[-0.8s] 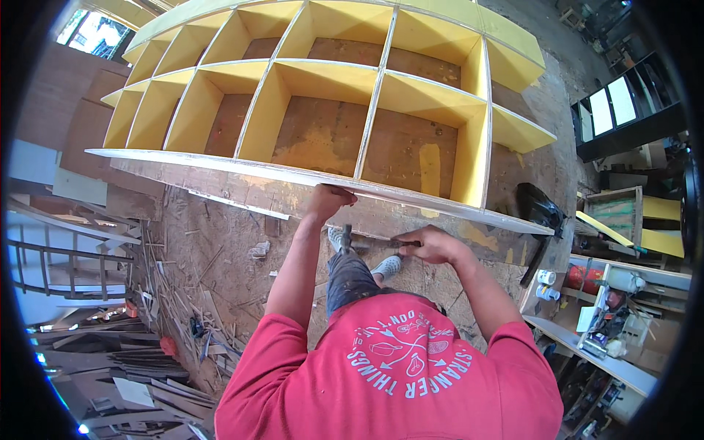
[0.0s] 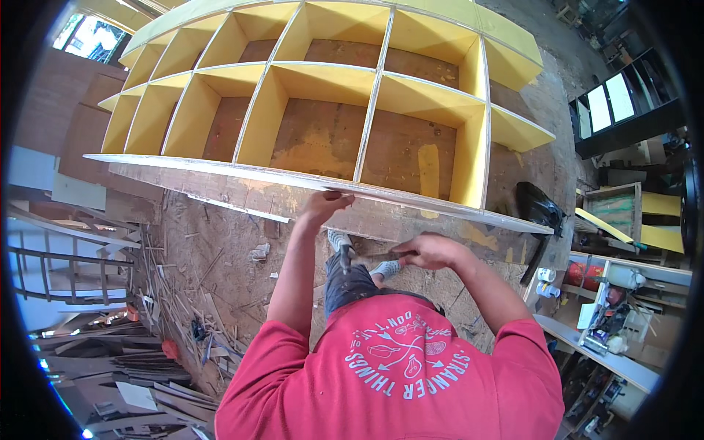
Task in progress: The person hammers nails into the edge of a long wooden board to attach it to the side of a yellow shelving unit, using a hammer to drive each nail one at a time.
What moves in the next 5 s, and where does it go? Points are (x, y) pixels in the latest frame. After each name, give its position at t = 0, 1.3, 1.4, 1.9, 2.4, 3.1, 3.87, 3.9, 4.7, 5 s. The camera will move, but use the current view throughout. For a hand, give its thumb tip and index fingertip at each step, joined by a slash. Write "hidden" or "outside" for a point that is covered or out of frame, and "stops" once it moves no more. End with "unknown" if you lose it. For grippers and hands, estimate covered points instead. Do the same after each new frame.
claw hammer: (372, 254) (381, 234) (376, 229) (377, 270) (370, 241) (367, 265) (383, 245) (387, 246) (396, 255) (381, 171)
left hand: (350, 203)/(349, 197) (302, 160)/(303, 165) (298, 162)/(299, 166) (301, 161)/(303, 165) (300, 160)/(301, 164) (301, 161)/(302, 166) (304, 167)/(304, 173) (304, 168)/(305, 174) (313, 191)/(316, 194) (316, 189)/(321, 198)
right hand: (403, 265)/(395, 251) (411, 256)/(398, 246) (404, 241)/(393, 226) (407, 269)/(395, 263) (401, 253)/(394, 243) (400, 271)/(392, 260) (407, 260)/(406, 250) (409, 263)/(409, 253) (407, 271)/(419, 272) (405, 200)/(407, 179)

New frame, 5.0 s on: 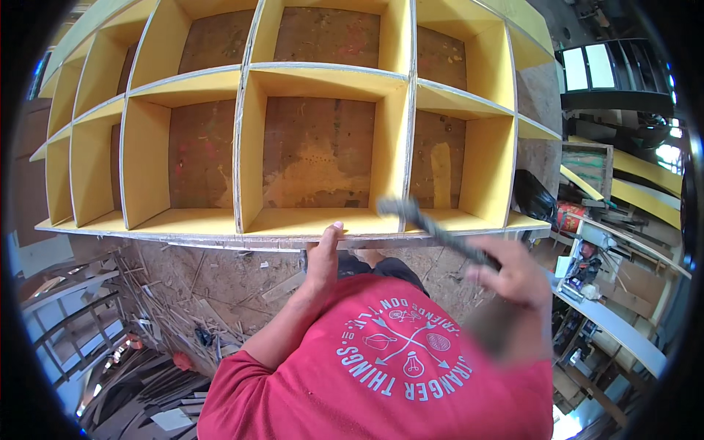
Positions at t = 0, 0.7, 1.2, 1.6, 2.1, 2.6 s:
claw hammer: (435, 231) (343, 197) (364, 200) (451, 164) (570, 239) (552, 257)
left hand: (336, 225)/(340, 230) (346, 216)/(354, 216) (345, 217)/(350, 216) (339, 222)/(338, 218) (524, 235)/(521, 222) (491, 185)/(486, 184)
right hand: (469, 272)/(463, 241) (387, 196)/(378, 194) (387, 197)/(401, 195) (475, 212)/(483, 192) (553, 249)/(552, 252) (542, 264)/(539, 268)

